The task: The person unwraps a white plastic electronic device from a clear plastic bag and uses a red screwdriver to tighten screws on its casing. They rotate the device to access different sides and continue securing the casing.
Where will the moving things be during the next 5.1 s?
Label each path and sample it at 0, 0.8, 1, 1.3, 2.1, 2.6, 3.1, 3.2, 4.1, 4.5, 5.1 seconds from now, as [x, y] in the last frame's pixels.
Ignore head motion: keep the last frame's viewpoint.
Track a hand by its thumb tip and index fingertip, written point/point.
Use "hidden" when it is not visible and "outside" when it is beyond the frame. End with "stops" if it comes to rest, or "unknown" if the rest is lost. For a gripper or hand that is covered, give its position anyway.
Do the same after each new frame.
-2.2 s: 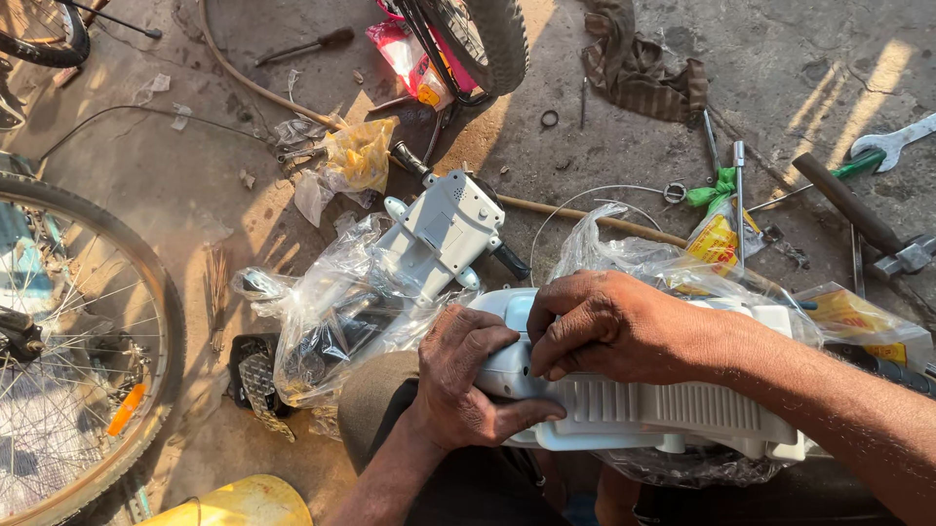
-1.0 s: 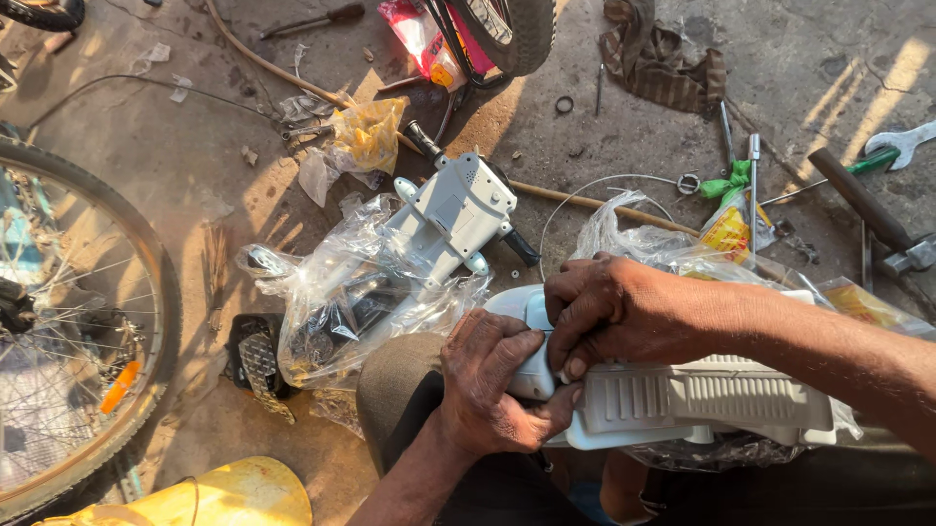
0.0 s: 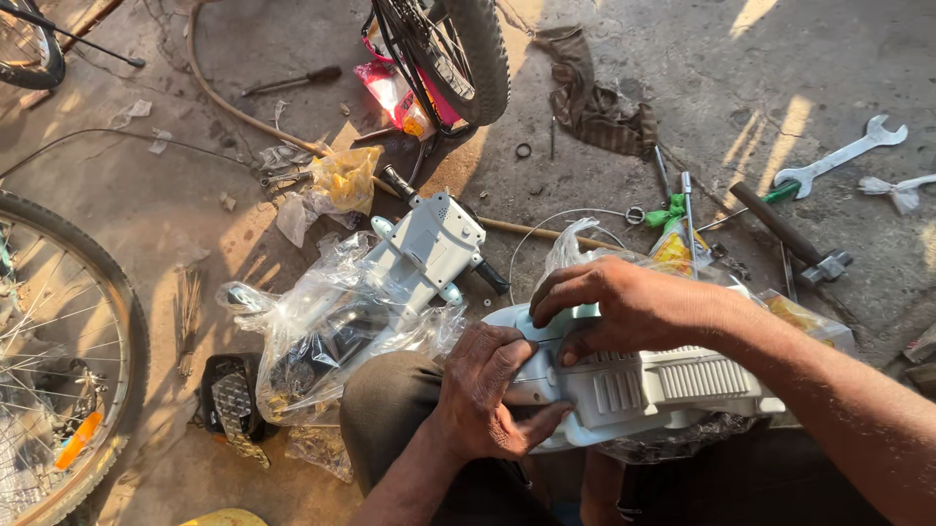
white and light blue plastic device: [622, 373] [634, 320] [689, 272] [700, 255] [686, 230] [720, 266] [651, 325] [653, 322] [689, 336] [693, 341] [720, 343]
clear plastic bag: [643, 292] [646, 384] [622, 390] [668, 357] [676, 346] [727, 371] [627, 404] [620, 409] [584, 360] [590, 363] [543, 290]
left hand: [563, 405]/[529, 347] [604, 332]/[580, 292] [676, 246]/[634, 211] [671, 242]/[676, 201] [667, 234]/[671, 206] [680, 313]/[694, 253] [705, 286]/[667, 245] [716, 281]/[667, 241] [778, 283]/[770, 273] [782, 304]/[778, 287] [779, 396]/[787, 279]
right hand: [569, 365]/[537, 324] [644, 284]/[644, 251] [687, 415]/[669, 387] [506, 386]/[473, 365] [485, 332]/[480, 318] [494, 386]/[481, 363] [615, 509]/[602, 493] [648, 520]/[631, 504] [732, 417]/[764, 390] [745, 422]/[789, 401] [749, 423]/[786, 388]

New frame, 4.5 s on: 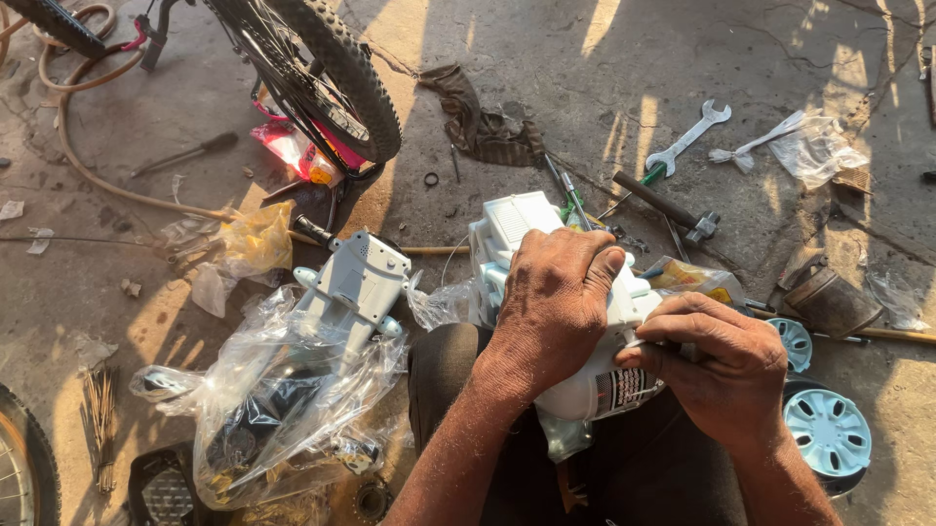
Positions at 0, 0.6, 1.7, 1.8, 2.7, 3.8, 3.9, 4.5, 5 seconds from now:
clear plastic bag: [505, 358] [448, 305] stops
left hand: [616, 260]/[614, 250] [627, 328]/[614, 242] [636, 410]/[630, 261] [639, 416]/[624, 255] [640, 403]/[629, 266] [641, 424]/[648, 276] [642, 423]/[649, 276] [639, 420]/[647, 278] [646, 420]/[639, 292]
right hand: [619, 361]/[642, 334] [619, 359]/[636, 324] [626, 365]/[641, 334] [627, 366]/[637, 336] [626, 363]/[644, 298] [638, 365]/[660, 337] [637, 365]/[657, 338] [623, 370]/[644, 353] [637, 383]/[649, 313]

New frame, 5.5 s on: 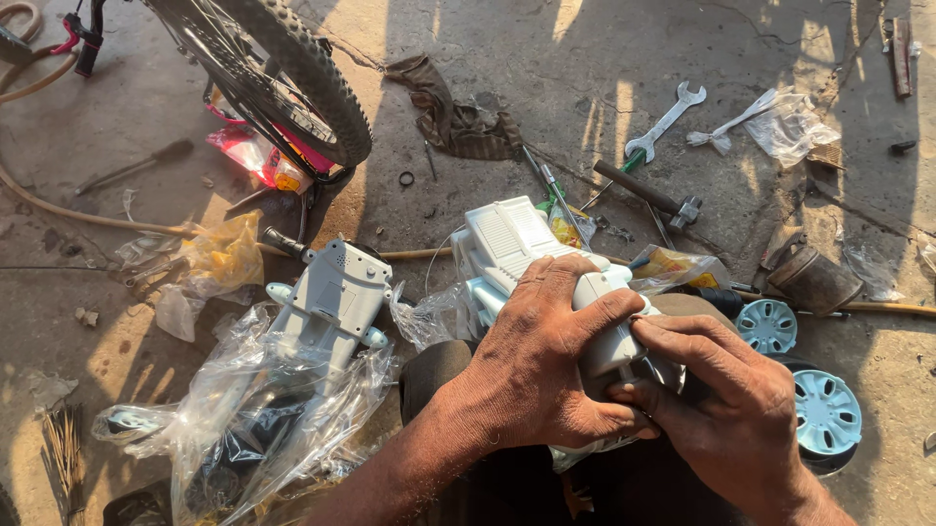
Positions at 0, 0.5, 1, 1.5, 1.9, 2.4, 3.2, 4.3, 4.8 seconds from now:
white and light blue plastic device: [567, 319] [559, 319] [564, 317] [564, 321] [560, 321] [556, 324] [558, 323] [610, 346] [608, 351]
left hand: [643, 430]/[635, 299] [645, 417]/[628, 301] [641, 426]/[632, 300] [645, 430]/[639, 294] [639, 417]/[629, 296] [640, 421]/[633, 295] [648, 432]/[637, 300] [635, 283]/[628, 280] [633, 285]/[624, 282]
right hand: [625, 389]/[642, 331] [634, 376]/[626, 317] [623, 386]/[646, 350] [624, 386]/[643, 366] [623, 384]/[634, 367] [625, 388]/[644, 365] [633, 390]/[646, 361] unknown

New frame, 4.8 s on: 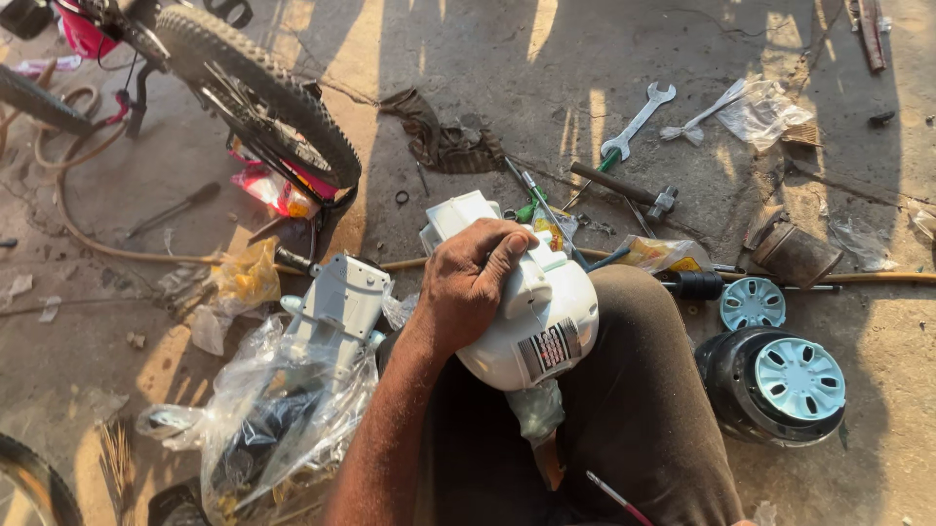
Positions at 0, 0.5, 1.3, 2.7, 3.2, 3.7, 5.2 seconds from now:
white and light blue plastic device: [515, 292] [515, 289] [509, 278] [509, 273] [506, 264] [510, 259] [508, 255]
red screwdriver: hidden hidden [568, 405] [535, 424] [687, 349] [644, 281] [679, 233]
left hand: [522, 230]/[529, 232] [526, 232]/[532, 232] [523, 231]/[531, 230] [515, 301]/[503, 230] [506, 317]/[493, 237] [510, 317]/[498, 233] [502, 319]/[487, 233]

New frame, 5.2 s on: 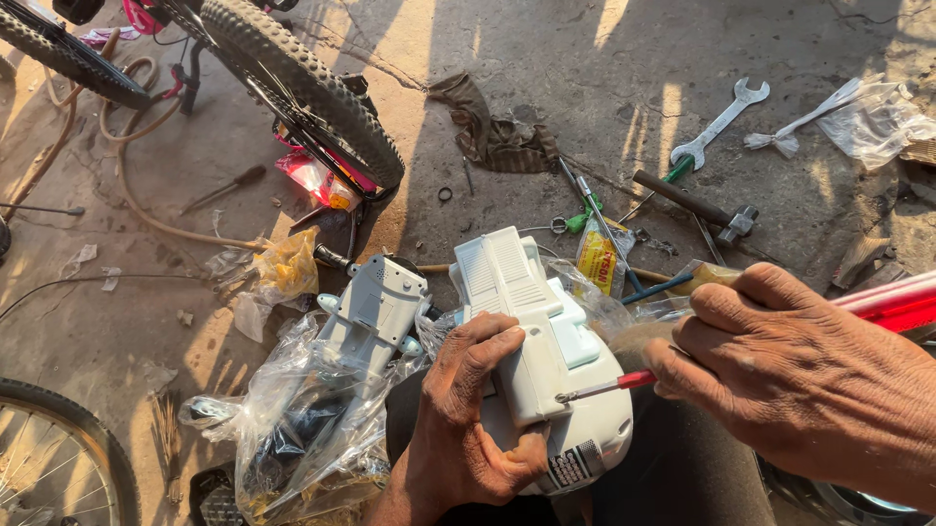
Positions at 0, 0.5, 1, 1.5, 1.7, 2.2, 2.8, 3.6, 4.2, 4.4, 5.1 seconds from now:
white and light blue plastic device: [541, 358] [547, 358] [545, 362] [541, 366] [537, 370] [535, 374] [536, 387] [535, 391] [526, 380] stops
red screwdriver: [760, 339] [757, 359] [755, 352] [752, 345] [750, 357] [757, 373] [659, 469] outside stops
left hand: [528, 430]/[517, 335] [538, 430]/[517, 349] [528, 435]/[518, 348] [524, 445]/[520, 352] [523, 446]/[519, 352] [525, 446]/[517, 352] [526, 449]/[525, 352] [527, 450]/[516, 362] [549, 472]/[517, 356] stops
right hand: [706, 406]/[675, 357] [674, 418]/[663, 393] [697, 428]/[654, 355] [677, 403]/[657, 362] [672, 424]/[663, 387] [662, 420]/[651, 390] outside [610, 502]/[597, 456] [583, 461]/[581, 442] [583, 455]/[583, 434] [575, 446]/[584, 431]

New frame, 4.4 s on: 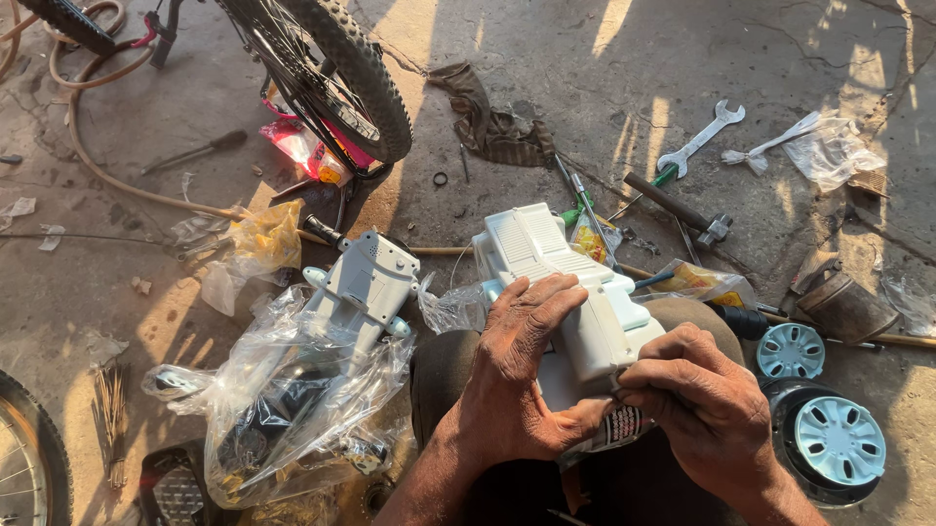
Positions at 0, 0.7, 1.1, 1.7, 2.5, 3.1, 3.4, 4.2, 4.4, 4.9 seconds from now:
left hand: [602, 404]/[582, 291] [600, 405]/[586, 294] [584, 399]/[586, 290] [594, 393]/[582, 298] [581, 390]/[582, 298] [629, 414]/[587, 311] [627, 409]/[588, 307] [630, 401]/[604, 287] [629, 418]/[607, 291] [636, 418]/[609, 282]
right hand: [623, 396]/[628, 375] [620, 386]/[636, 368] [617, 392]/[632, 369] [632, 389]/[635, 347] [614, 389]/[629, 372] [640, 383]/[628, 361] [634, 380]/[629, 359] [630, 376]/[622, 340] [627, 387]/[630, 352] [630, 395]/[639, 374]

